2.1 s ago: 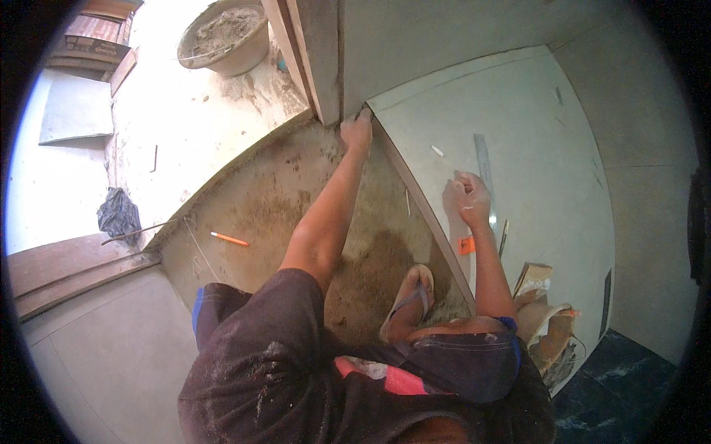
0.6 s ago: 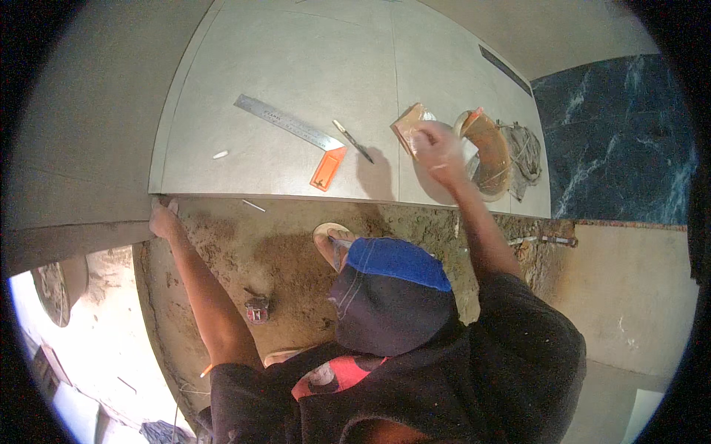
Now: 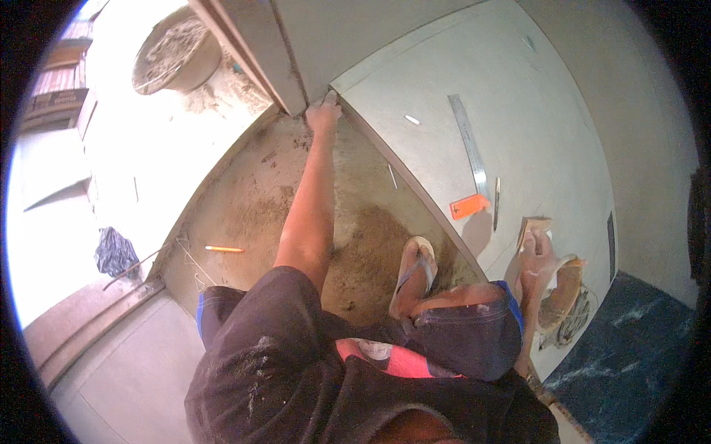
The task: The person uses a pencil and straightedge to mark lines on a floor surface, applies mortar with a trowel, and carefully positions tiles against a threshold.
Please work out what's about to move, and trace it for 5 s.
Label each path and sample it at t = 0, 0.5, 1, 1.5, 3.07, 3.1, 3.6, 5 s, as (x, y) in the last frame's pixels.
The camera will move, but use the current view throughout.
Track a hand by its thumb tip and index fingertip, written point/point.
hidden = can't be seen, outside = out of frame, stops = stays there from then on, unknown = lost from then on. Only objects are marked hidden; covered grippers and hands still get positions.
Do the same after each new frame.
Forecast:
small cut tile piece: (332, 97) (327, 97) (325, 98) (327, 96) (317, 105) (317, 105) (317, 105) (321, 97)
left hand: (330, 94)/(335, 100) (331, 95)/(326, 101) (333, 92)/(327, 97) (334, 91)/(331, 96) (351, 107)/(355, 112) (352, 108)/(356, 113) (346, 114)/(347, 119) (346, 90)/(339, 95)
right hand: (531, 239)/(534, 235) (485, 229)/(488, 223) (470, 228)/(472, 221) (465, 226)/(467, 221) (394, 304)/(393, 287) (391, 302)/(390, 285) (372, 340)/(367, 322) (368, 361)/(371, 340)

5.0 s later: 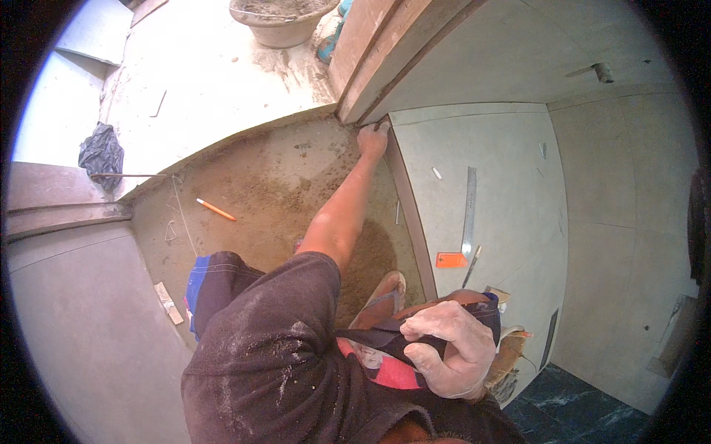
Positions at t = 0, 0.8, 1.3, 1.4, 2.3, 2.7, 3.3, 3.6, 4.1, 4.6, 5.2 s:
small cut tile piece: (384, 121) (385, 121) (384, 121) (385, 122) (384, 120) (385, 121) (386, 121) (384, 121) (385, 123) (383, 122) (373, 133)
left hand: (388, 124)/(378, 126) (388, 122)/(378, 123) (388, 121)/(375, 124) (388, 121)/(375, 124) (387, 122)/(377, 122) (388, 122)/(375, 123) (388, 122)/(378, 122) (387, 122)/(379, 125) (380, 123)/(378, 129) (381, 126)/(375, 125) (356, 130)/(364, 130)
right hand: (403, 344)/(413, 323) (397, 343)/(405, 320) (396, 343)/(406, 320) (397, 344)/(405, 319) (397, 344)/(406, 319) (396, 345)/(406, 321) (395, 348)/(406, 323) (396, 347)/(405, 322) (395, 345)/(404, 320) (398, 339)/(406, 313) (424, 154)/(425, 143)

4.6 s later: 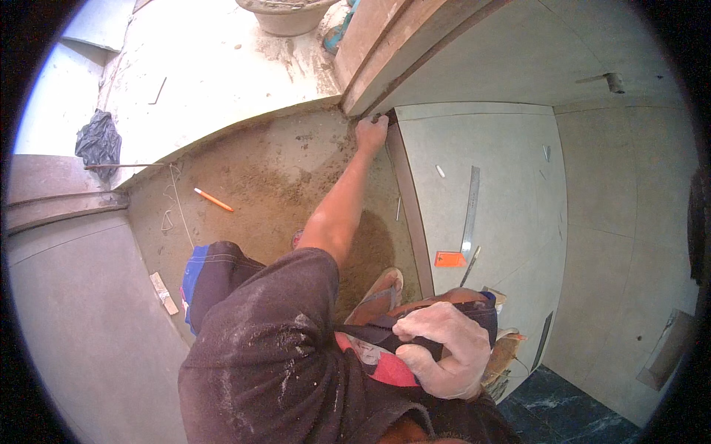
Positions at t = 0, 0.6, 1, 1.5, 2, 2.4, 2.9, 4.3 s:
small cut tile piece: (387, 117) (374, 125) (390, 128) (408, 119) (392, 119) stops
left hand: (384, 119)/(378, 117) (358, 122)/(367, 123) (369, 122)/(382, 124) (398, 131)/(393, 117) (390, 130)/(384, 112) (389, 119)/(379, 118) stops
right hand: (394, 347)/(404, 323) (428, 151)/(430, 139) (413, 132)/(413, 127) (425, 115)/(423, 122) (404, 118)/(405, 117) (399, 115)/(401, 113) (404, 119)/(406, 115) (425, 138)/(428, 134)

